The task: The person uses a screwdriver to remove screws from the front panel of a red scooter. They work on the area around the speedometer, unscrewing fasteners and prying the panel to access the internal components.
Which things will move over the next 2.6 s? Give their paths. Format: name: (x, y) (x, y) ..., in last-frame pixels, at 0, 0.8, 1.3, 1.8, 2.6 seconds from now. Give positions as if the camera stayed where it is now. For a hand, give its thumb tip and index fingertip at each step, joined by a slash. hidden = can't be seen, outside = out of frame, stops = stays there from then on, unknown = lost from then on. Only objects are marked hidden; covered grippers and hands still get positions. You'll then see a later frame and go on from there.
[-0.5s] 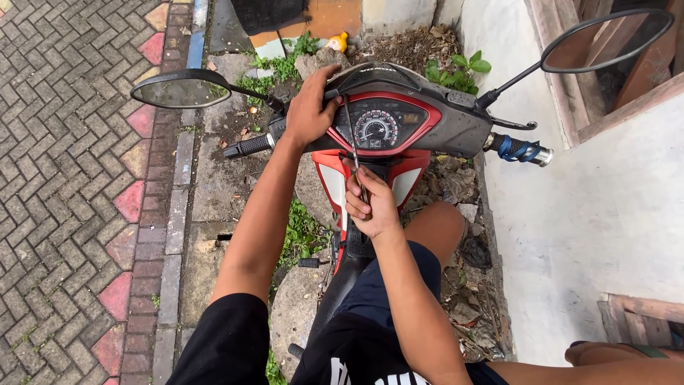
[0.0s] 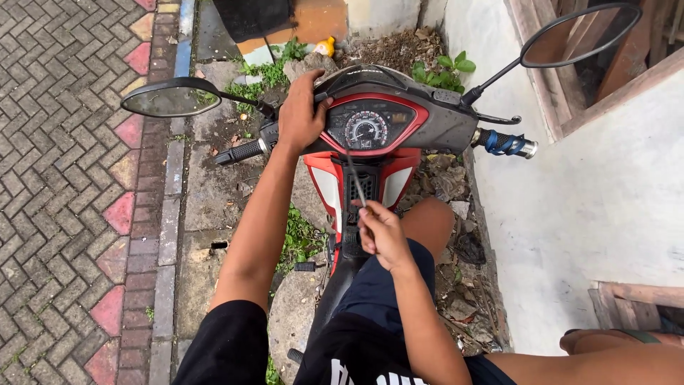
screwdriver with yellow handle: (359, 192) (428, 202) (397, 150) (397, 156) (514, 184)
left hand: (329, 98)/(322, 72) (335, 95)/(321, 73) (335, 94)/(320, 73) (338, 95)/(322, 73) (340, 108)/(326, 72)
right hand: (362, 214)/(351, 204) (427, 204)/(419, 191) (400, 173)/(389, 162) (396, 184)/(401, 173) (513, 225)/(519, 207)

